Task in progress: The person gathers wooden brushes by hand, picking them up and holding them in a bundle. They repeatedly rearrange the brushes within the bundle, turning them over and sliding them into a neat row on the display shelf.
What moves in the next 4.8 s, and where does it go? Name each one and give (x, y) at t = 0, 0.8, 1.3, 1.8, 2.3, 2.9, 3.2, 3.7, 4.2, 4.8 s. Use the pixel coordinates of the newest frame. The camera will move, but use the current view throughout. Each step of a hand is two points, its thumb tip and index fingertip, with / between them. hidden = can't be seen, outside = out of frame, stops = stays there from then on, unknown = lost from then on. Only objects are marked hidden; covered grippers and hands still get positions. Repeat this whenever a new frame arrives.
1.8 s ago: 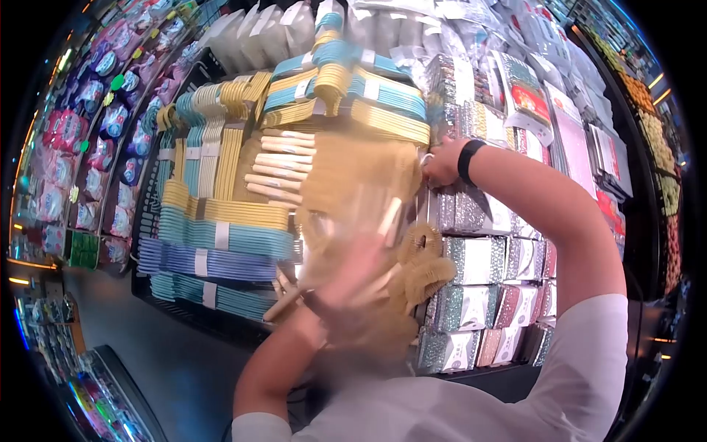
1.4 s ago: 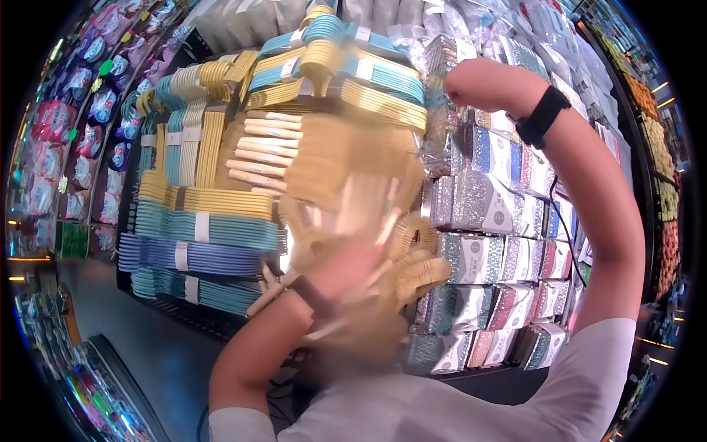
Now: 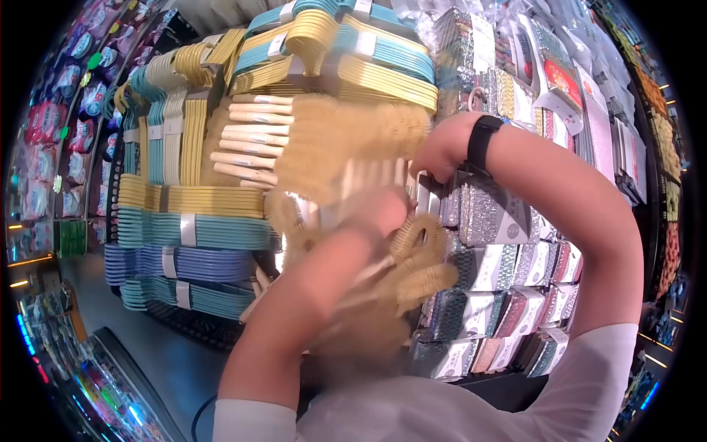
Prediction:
bundle of wooden-handled bristle brushes: hidden hidden hidden (371, 405) (443, 397) (411, 386) (360, 399) (372, 390) (365, 393) (372, 387)
left hand: (404, 203)/(399, 204) (295, 235)/(304, 221) (255, 246)/(259, 244) outside (287, 293)/(281, 282) (212, 377)/(205, 374) (263, 404)/(251, 396) (290, 406)/(288, 388) (318, 423)/(323, 411) (329, 416)/(331, 400)
right hand: (450, 187)/(442, 180) (434, 253)/(401, 221) (384, 408)/(371, 383) (316, 418)/(300, 399) (416, 414)/(409, 400) (397, 396)/(381, 392) (351, 405)/(329, 381) (361, 404)/(344, 369) (360, 391)/(336, 379) (373, 396)/(347, 372)

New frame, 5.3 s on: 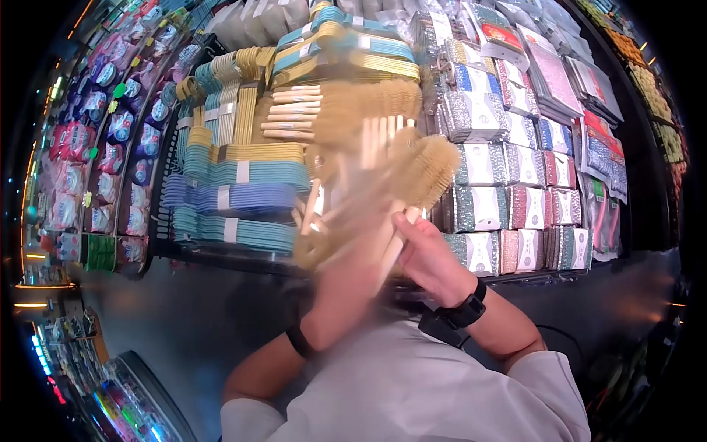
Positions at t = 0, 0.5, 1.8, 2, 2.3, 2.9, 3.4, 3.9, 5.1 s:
bundle of wooden-handled bristle brushes: (403, 208) (438, 215) (438, 231) (441, 232) (439, 230) (499, 148) (469, 213) (460, 223) (451, 226)
left hand: (379, 269)/(377, 235) (317, 221)/(303, 220) (381, 281)/(383, 251) (388, 282)/(390, 251) (393, 282)/(396, 250) (337, 242)/(339, 230) (382, 197)/(372, 188) (351, 216)/(352, 217) (373, 243)/(377, 232)
right hand: (398, 216)/(380, 209) (426, 215)/(408, 210) (421, 243)/(405, 223) (425, 244)/(409, 225) (425, 244)/(410, 225) (458, 192)/(451, 164) (454, 219)/(441, 203) (445, 233)/(432, 213) (436, 232)/(425, 214)

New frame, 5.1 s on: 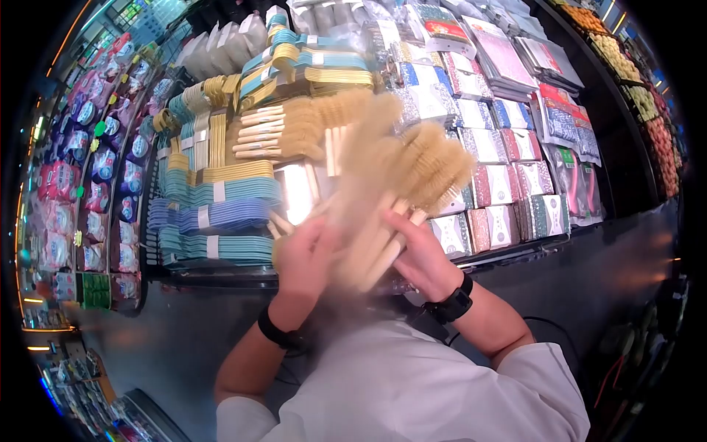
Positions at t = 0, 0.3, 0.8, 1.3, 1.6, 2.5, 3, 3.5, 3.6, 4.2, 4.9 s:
bundle of wooden-handled bristle brushes: (400, 204) (392, 200) (378, 211) (395, 221) (421, 223) (417, 218) (409, 210) (403, 207) (390, 204) (407, 212) (457, 214)
left hand: (333, 233)/(337, 224) (343, 241)/(344, 228) (359, 261)/(366, 261) (359, 270)/(366, 262) (324, 213)/(321, 200) (302, 204)/(293, 202) (305, 227)/(312, 228) (328, 223)/(333, 217) (336, 237)/(336, 230) (366, 245)/(365, 235) (363, 166)/(370, 139)
right hand: (385, 211)/(375, 197) (382, 209)/(374, 196) (371, 228)/(361, 212) (400, 238)/(375, 226) (421, 230)/(398, 222) (415, 228)/(395, 215) (406, 219)/(390, 208) (396, 214)/(381, 203) (393, 217)/(379, 206) (422, 235)/(392, 215) (469, 244)/(445, 219)

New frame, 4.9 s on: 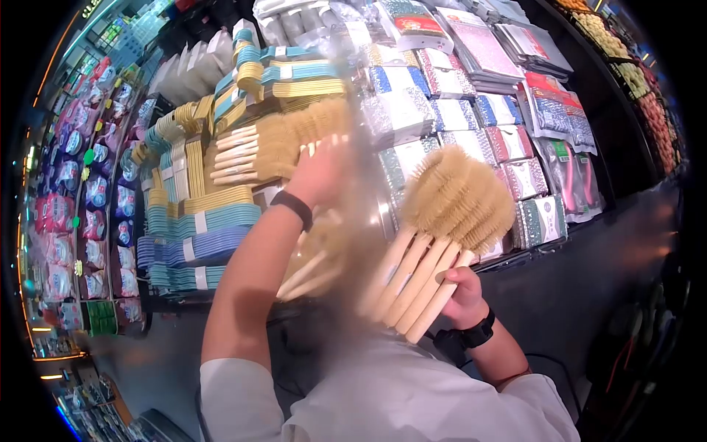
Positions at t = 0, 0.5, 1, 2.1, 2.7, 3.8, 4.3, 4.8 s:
bundle of wooden-handled bristle brushes: (435, 240) (427, 227) (420, 221) (316, 289) (300, 298) (307, 228) (294, 169) (305, 135)
left hand: (338, 187)/(343, 157) (290, 230)/(284, 222) (341, 238)/(361, 204) (251, 263)/(292, 233) (294, 288)/(312, 251) (288, 206)/(306, 205) (281, 151)/(290, 151) (299, 127)/(303, 124)
right hand: (449, 272)/(423, 245) (438, 260)/(413, 238) (430, 252)/(405, 230) (306, 290)/(278, 267) (315, 278)/(287, 277) (328, 187)/(320, 184) (305, 142)/(304, 149) (311, 116)/(309, 116)

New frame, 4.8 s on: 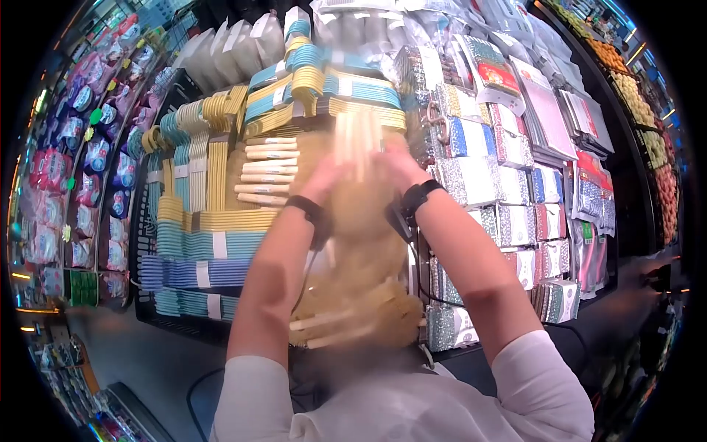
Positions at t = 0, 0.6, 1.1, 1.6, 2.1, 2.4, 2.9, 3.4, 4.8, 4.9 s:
bundle of wooden-handled bristle brushes: (359, 171) (361, 184) (360, 185) (365, 195) (365, 195) (365, 195) (364, 186) (365, 188) (363, 181) (364, 182)
wooden-handled bristle brush: hidden hidden hidden (373, 288) (400, 285) (416, 238) (408, 180) (409, 172) (394, 178) (395, 178)
left hand: (354, 160)/(356, 155) (342, 172)/(338, 155) (324, 193)/(324, 183) (301, 287)/(304, 281) (372, 352)/(389, 321) (369, 243)/(362, 215) (357, 211)/(342, 179) (363, 246)/(367, 193) (361, 229)/(378, 191) (361, 230)/(376, 191)
right hand: (369, 150)/(364, 148) (378, 168)/(376, 173) (377, 164)/(386, 156) (393, 281)/(382, 262) (398, 293)/(382, 294) (403, 248)/(397, 244) (399, 185)/(411, 176) (411, 195)/(417, 176) (370, 206)/(375, 185) (378, 204)/(387, 183)

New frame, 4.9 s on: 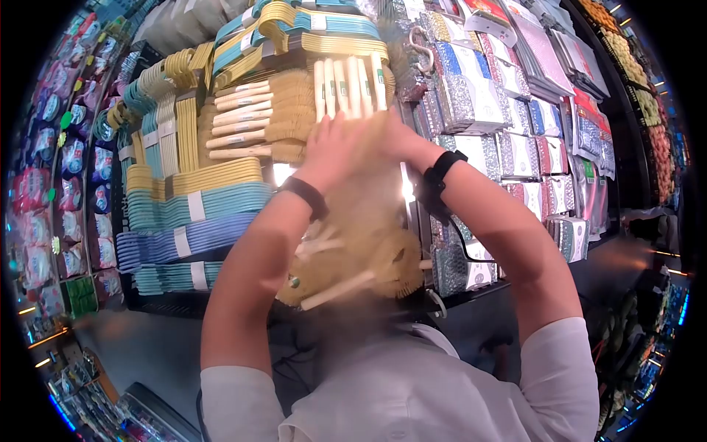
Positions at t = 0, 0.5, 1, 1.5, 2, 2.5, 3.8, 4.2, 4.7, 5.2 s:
bundle of wooden-handled bristle brushes: (347, 115) (354, 117) (354, 117) (354, 117) (354, 117) (356, 115) (345, 115) (347, 119) (349, 129) (349, 129)
wooden-handled bristle brush: hidden (351, 217) (334, 157) (416, 212) (419, 100) (400, 105) (387, 109) (389, 111) (390, 121) (390, 121)
wooden-handled bristle brush: hidden hidden hidden hidden hidden hidden (345, 237) (345, 237) (340, 245) (430, 258)
left hand: (348, 167)/(362, 122) (368, 234)/(370, 212) (356, 181)/(352, 160) (368, 220)/(396, 174) (351, 178)/(348, 139) (338, 157)/(315, 125) (335, 160)/(323, 119) (347, 174)/(341, 127) (305, 260)/(307, 243) (390, 340)/(386, 313)
right hand: (365, 137)/(373, 116) (380, 208)/(373, 201) (419, 189)/(404, 171) (433, 223)/(419, 186) (436, 128)/(424, 95) (392, 144)/(393, 135) (379, 127)/(377, 121) (380, 132)/(391, 113) (385, 258)/(374, 239) (395, 300)/(382, 284)

